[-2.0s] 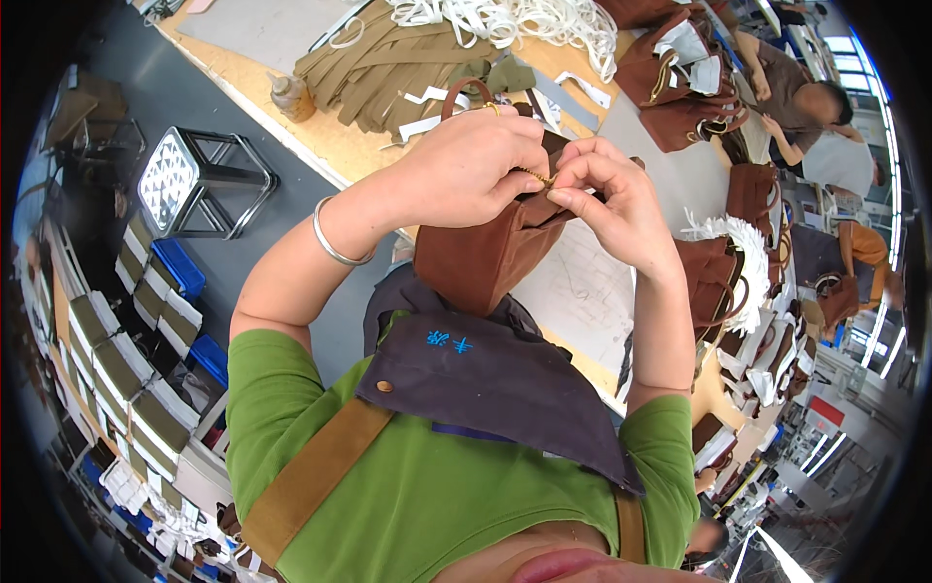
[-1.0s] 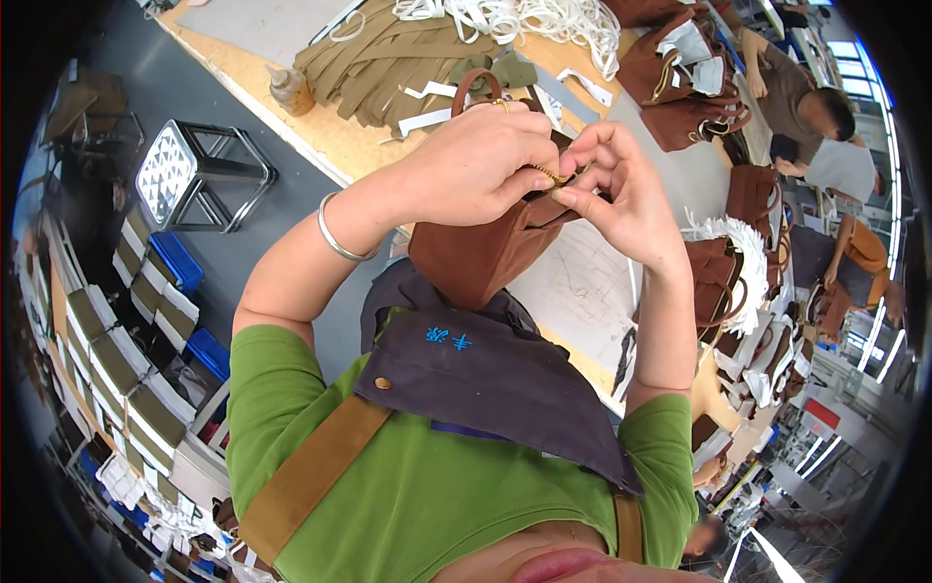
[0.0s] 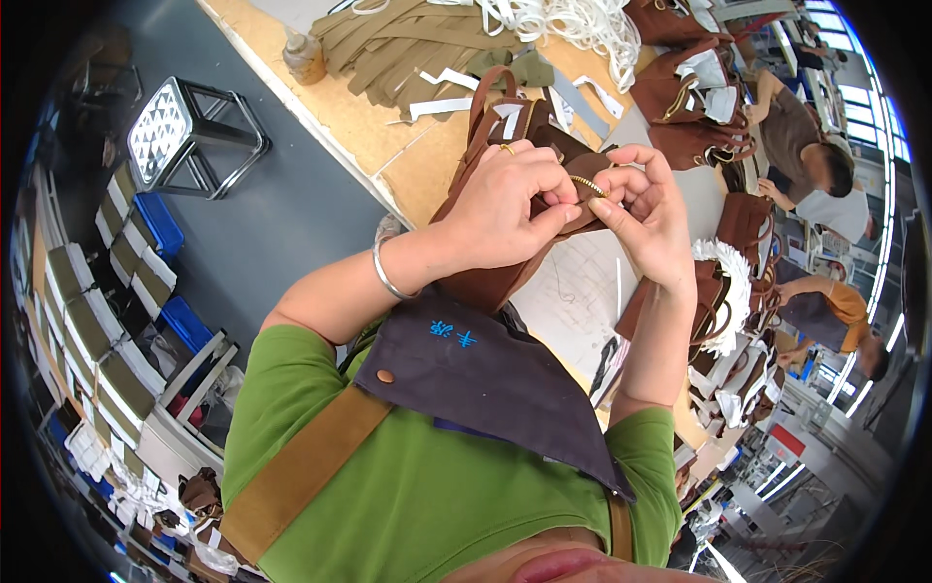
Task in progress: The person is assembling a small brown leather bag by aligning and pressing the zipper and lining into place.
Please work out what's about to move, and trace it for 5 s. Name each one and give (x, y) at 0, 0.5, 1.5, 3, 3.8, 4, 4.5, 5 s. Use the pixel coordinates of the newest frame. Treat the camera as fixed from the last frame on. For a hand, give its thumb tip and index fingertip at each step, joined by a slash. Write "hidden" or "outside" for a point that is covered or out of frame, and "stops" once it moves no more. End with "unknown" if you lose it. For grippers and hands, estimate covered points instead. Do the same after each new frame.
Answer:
small brown leather bag with gold zipper: (515, 201) (511, 211) (513, 212) (523, 173) (546, 205) (542, 206) (539, 208) (530, 207)
left hand: (569, 214)/(557, 206) (579, 183)/(571, 181) (576, 181)/(572, 175) (523, 233)/(540, 231) (532, 221)/(523, 212) (530, 219)/(524, 207) (530, 212)/(535, 200) (499, 215)/(505, 188)
right hand: (590, 207)/(610, 160) (591, 197)/(602, 187) (586, 194)/(594, 186) (539, 239)/(547, 226) (557, 225)/(546, 205) (552, 220)/(547, 205) (550, 213)/(542, 201) (542, 211)/(537, 200)

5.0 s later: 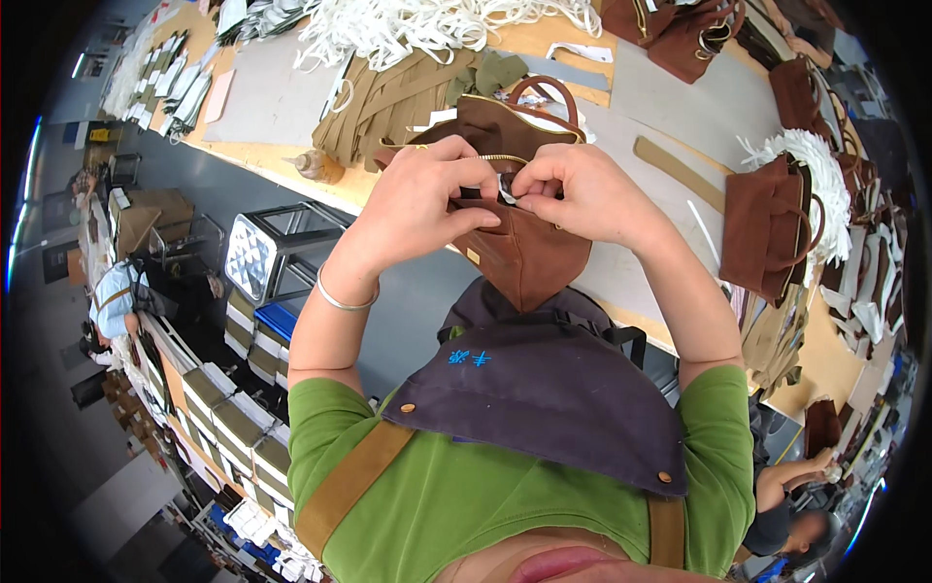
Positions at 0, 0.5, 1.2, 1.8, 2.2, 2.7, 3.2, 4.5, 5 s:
left hand: (486, 225)/(477, 200) (489, 216)/(483, 201) (492, 216)/(487, 203) (496, 223)/(493, 210) (489, 205)/(486, 195) (497, 192)/(490, 181) (499, 181)/(490, 172) (504, 183)/(486, 178) (504, 184)/(493, 176)
right hand: (529, 202)/(521, 193) (529, 208)/(518, 205) (535, 216)/(522, 211) (529, 228)/(525, 224) (532, 193)/(536, 171) (534, 183)/(534, 182) (532, 173)/(528, 175) (530, 182)/(525, 176) (526, 188)/(524, 186)

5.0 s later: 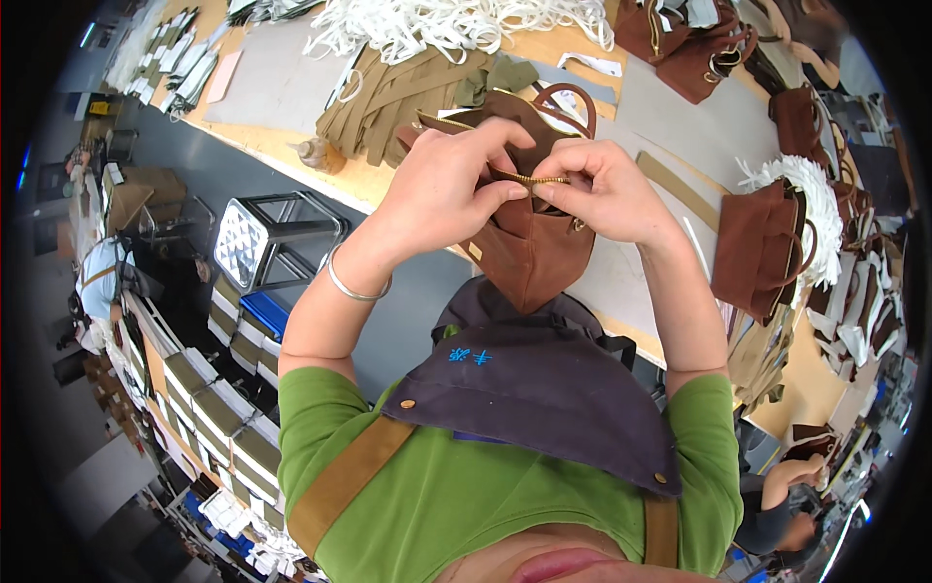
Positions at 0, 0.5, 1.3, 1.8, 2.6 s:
left hand: (516, 187)/(507, 178) (501, 191)/(501, 184) (501, 199)/(502, 185) (500, 195)/(499, 181) (505, 222)/(507, 209)
right hand: (538, 192)/(535, 191) (511, 217)/(532, 200) (513, 210)/(528, 206) (539, 225)/(560, 188) (562, 215)/(556, 205)

